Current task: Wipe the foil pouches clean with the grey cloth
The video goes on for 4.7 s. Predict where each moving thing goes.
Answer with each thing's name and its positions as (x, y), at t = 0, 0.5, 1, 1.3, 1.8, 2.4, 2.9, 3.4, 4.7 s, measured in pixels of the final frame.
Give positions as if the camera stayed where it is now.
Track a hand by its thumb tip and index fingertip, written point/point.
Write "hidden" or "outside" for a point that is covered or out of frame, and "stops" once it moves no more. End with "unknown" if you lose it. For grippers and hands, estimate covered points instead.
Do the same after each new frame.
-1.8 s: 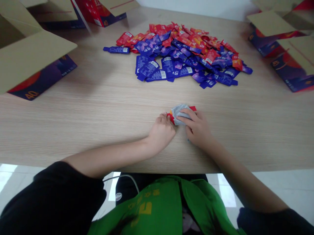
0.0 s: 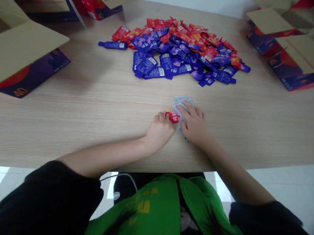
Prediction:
grey cloth: (181, 110) (198, 112) (181, 108) (196, 111) (176, 107) (197, 113) (209, 114) (200, 118) (169, 109)
red foil pouch: (174, 116) (182, 114) (175, 117) (182, 115) (172, 118) (182, 113) (184, 114) (182, 120) (196, 120)
left hand: (166, 123)/(166, 116) (166, 123)/(166, 118) (166, 123)/(167, 118) (166, 122)/(167, 116) (167, 123)/(166, 117) (175, 117)/(167, 108) (172, 115)/(175, 112) (171, 135)/(169, 120) (171, 137)/(169, 121)
right hand: (183, 121)/(177, 107) (198, 116)/(191, 101) (183, 118)/(177, 105) (198, 117)/(193, 105) (178, 118)/(172, 108) (202, 118)/(192, 105) (212, 118)/(210, 101) (204, 121)/(194, 105) (172, 121)/(164, 110)

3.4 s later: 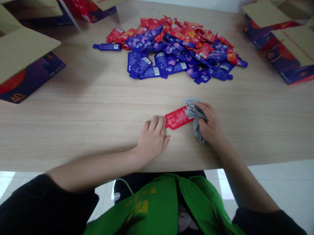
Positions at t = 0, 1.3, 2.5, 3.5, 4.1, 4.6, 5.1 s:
grey cloth: (196, 116) (165, 108) (191, 111) (194, 113) (189, 110) (167, 111) (200, 116)
red foil pouch: (179, 118) (192, 118) (180, 119) (180, 119) (179, 119) (190, 117) (182, 118)
right hand: (200, 119)/(190, 103) (168, 120)/(160, 109) (192, 124)/(187, 109) (198, 124)/(193, 109) (190, 122)/(186, 109) (175, 124)/(167, 112) (206, 124)/(197, 113)

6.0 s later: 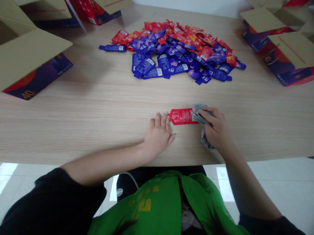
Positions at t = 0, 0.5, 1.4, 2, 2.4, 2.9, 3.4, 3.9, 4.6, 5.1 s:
grey cloth: (200, 116) (199, 121) (192, 111) (171, 106) (198, 111) (174, 104) (194, 109) (179, 100) (186, 94) (183, 99)
red foil pouch: (183, 116) (182, 117) (181, 116) (171, 117) (183, 117) (173, 117) (182, 116) (175, 117) (179, 116) (179, 116)
right hand: (205, 123)/(193, 114) (205, 127)/(193, 122) (194, 121)/(191, 107) (175, 116)/(169, 106) (201, 117)/(196, 105) (176, 114)/(172, 103) (197, 110)/(189, 96) (182, 110)/(178, 98) (190, 102)/(181, 88) (189, 107)/(182, 96)

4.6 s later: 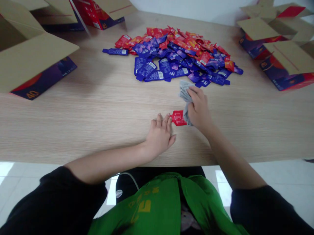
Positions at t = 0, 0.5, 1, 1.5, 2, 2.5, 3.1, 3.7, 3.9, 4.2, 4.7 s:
grey cloth: (186, 97) (183, 101) (186, 99) (190, 105) (182, 97) (196, 106) (177, 111) (188, 115) (178, 116) (201, 122) (179, 123)
red foil pouch: (180, 118) (180, 118) (180, 118) (182, 118) (177, 118) (185, 118) (175, 122) (180, 118) (192, 114) (185, 117) (187, 114)
right hand: (190, 105)/(182, 91) (190, 109)/(183, 99) (189, 106)/(180, 93) (193, 112)/(189, 101) (185, 107)/(178, 94) (198, 112)/(194, 100) (180, 122)/(174, 112) (192, 121)/(184, 109) (184, 126)/(174, 117) (204, 128)/(195, 118) (188, 132)/(177, 124)

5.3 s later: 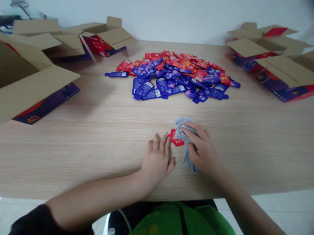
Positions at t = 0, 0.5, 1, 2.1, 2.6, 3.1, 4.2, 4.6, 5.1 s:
grey cloth: (185, 136) (192, 134) (167, 133) (199, 138) (182, 143) (193, 133) (169, 130) (189, 132) (170, 128)
red foil pouch: (177, 138) (180, 137) (189, 134) (182, 136) (185, 132) (182, 136) (194, 139) (180, 140) (196, 139)
right hand: (189, 142)/(178, 130) (196, 145)/(188, 131) (177, 144)/(167, 133) (205, 148)/(192, 138) (193, 154)/(178, 146) (198, 139)/(186, 127) (177, 143)/(169, 130) (193, 146)/(187, 131) (178, 140)/(170, 127)

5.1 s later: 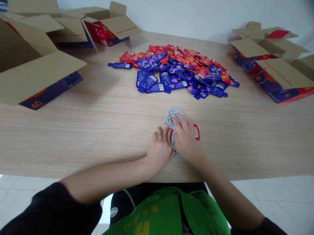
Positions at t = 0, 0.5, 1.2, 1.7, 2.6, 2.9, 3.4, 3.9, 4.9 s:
grey cloth: (172, 120) (197, 129) (183, 123) (200, 124) (195, 129) (169, 116) (159, 110) (166, 109) (185, 108)
red foil pouch: (195, 132) (184, 131) (177, 131) (185, 131) (180, 130) (159, 118) (129, 83) (132, 73) (131, 77)
left hand: (173, 147)/(169, 131) (174, 146)/(170, 130) (174, 146)/(170, 130) (174, 145)/(170, 129) (170, 139)/(170, 126) (154, 123)/(155, 118) (128, 88)/(126, 91) (134, 79)/(131, 74) unknown
right hand: (178, 131)/(172, 119) (199, 136)/(196, 122) (187, 133)/(182, 120) (201, 129)/(197, 114) (199, 135)/(191, 124) (174, 123)/(167, 114) (165, 116)/(158, 108) (170, 116)/(164, 107) (189, 114)/(185, 105)

